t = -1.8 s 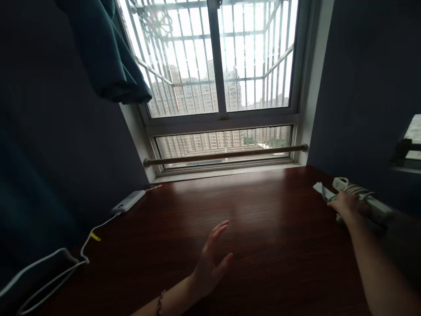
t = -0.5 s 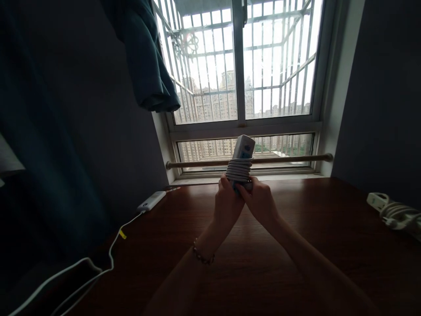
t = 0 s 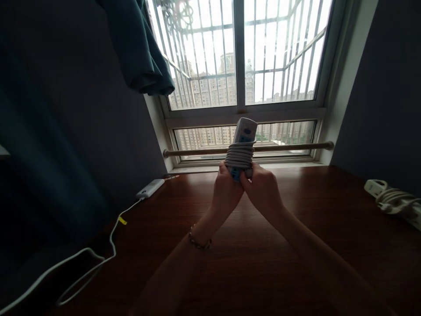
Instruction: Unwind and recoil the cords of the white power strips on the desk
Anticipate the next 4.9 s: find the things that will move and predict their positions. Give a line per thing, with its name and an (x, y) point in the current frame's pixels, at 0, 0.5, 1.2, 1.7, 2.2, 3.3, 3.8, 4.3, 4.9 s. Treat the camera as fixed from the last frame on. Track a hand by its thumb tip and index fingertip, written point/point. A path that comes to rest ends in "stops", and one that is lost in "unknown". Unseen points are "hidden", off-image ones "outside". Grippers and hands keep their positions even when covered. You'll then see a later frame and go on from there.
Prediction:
white power strip with blue sockets: (241, 152) (228, 145) (238, 151) (233, 159) (233, 160) (233, 156) (238, 154) (247, 156) (252, 154)
left hand: (242, 174)/(234, 164) (227, 160)/(228, 162) (231, 168)/(245, 171) (244, 176)/(239, 159) (237, 173)/(239, 164) (231, 167)/(241, 169) (237, 172)/(244, 171) (250, 175)/(247, 177) (251, 175)/(244, 179)
right hand: (243, 171)/(245, 172) (259, 154)/(260, 148) (245, 160)/(242, 161) (241, 165)/(244, 157) (249, 158)/(244, 145) (257, 154)/(251, 147) (245, 166)/(255, 145) (242, 166)/(245, 160) (247, 160)/(245, 162)

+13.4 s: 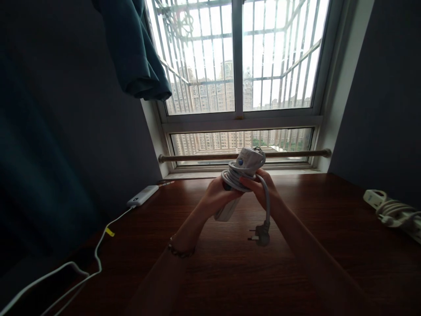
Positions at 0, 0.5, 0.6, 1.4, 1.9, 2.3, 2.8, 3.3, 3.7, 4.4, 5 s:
left hand: (245, 191)/(243, 182) (245, 191)/(245, 176) (244, 193)/(244, 182) (241, 196)/(236, 178) (245, 196)/(240, 182) (245, 199)/(247, 182) (244, 201)/(248, 179) (244, 197)/(245, 187) (249, 198)/(240, 185) (246, 194)/(236, 182) (248, 192)/(243, 184)
right hand: (240, 180)/(239, 170) (244, 176)/(244, 171) (242, 178)/(241, 172) (234, 187)/(235, 175) (236, 183)/(235, 175) (234, 185)/(236, 176) (236, 182)/(237, 174) (243, 175)/(244, 173) (243, 174)/(243, 172) (236, 192)/(235, 170) (238, 186)/(239, 165)

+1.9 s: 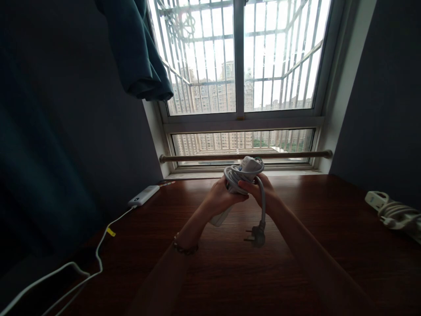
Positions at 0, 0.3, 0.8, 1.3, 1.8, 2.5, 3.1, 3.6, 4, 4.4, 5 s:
left hand: (247, 197)/(242, 183) (247, 200)/(249, 183) (246, 201)/(250, 180) (246, 198)/(246, 187) (251, 199)/(242, 185) (248, 195)/(237, 182) (250, 193)/(245, 184) (248, 196)/(238, 181) (242, 199)/(235, 179) (243, 198)/(236, 175) (249, 199)/(243, 186)
right hand: (238, 184)/(237, 175) (236, 185)/(237, 176) (238, 182)/(239, 175) (245, 176)/(246, 174) (245, 175)/(245, 172) (238, 193)/(237, 170) (241, 186)/(240, 165) (235, 197)/(236, 166) (235, 205)/(231, 175) (239, 200)/(234, 170) (243, 197)/(242, 171)

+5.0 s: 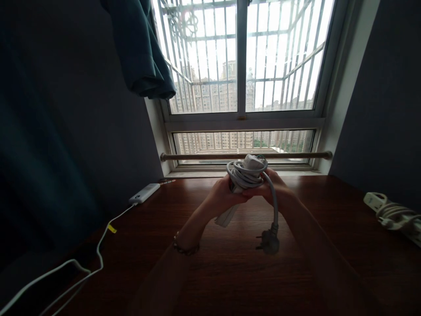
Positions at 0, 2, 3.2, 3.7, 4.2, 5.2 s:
left hand: (250, 197)/(245, 184) (252, 194)/(246, 177) (250, 202)/(245, 185) (251, 201)/(242, 177) (251, 203)/(240, 173) (251, 200)/(246, 185)
right hand: (245, 194)/(244, 170) (251, 200)/(248, 157) (246, 199)/(246, 167) (243, 208)/(242, 162) (249, 212)/(245, 162) (244, 195)/(249, 164)

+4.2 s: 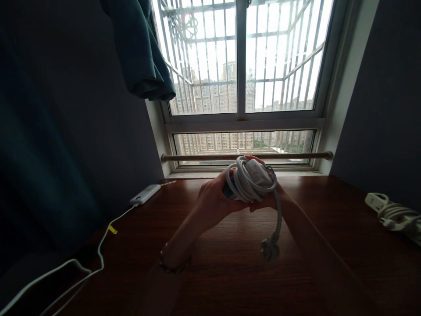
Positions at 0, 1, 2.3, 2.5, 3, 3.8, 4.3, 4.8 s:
left hand: (251, 205)/(240, 174) (250, 201)/(246, 186) (250, 201)/(244, 178) (249, 201)/(244, 176) (249, 199)/(240, 183) (250, 195)/(242, 174) (249, 200)/(247, 176) (252, 200)/(246, 182)
right hand: (249, 214)/(244, 163) (244, 196)/(248, 165) (248, 204)/(246, 160) (245, 203)/(246, 158) (242, 195)/(251, 164) (244, 200)/(251, 155) (243, 200)/(249, 158) (240, 205)/(246, 159)

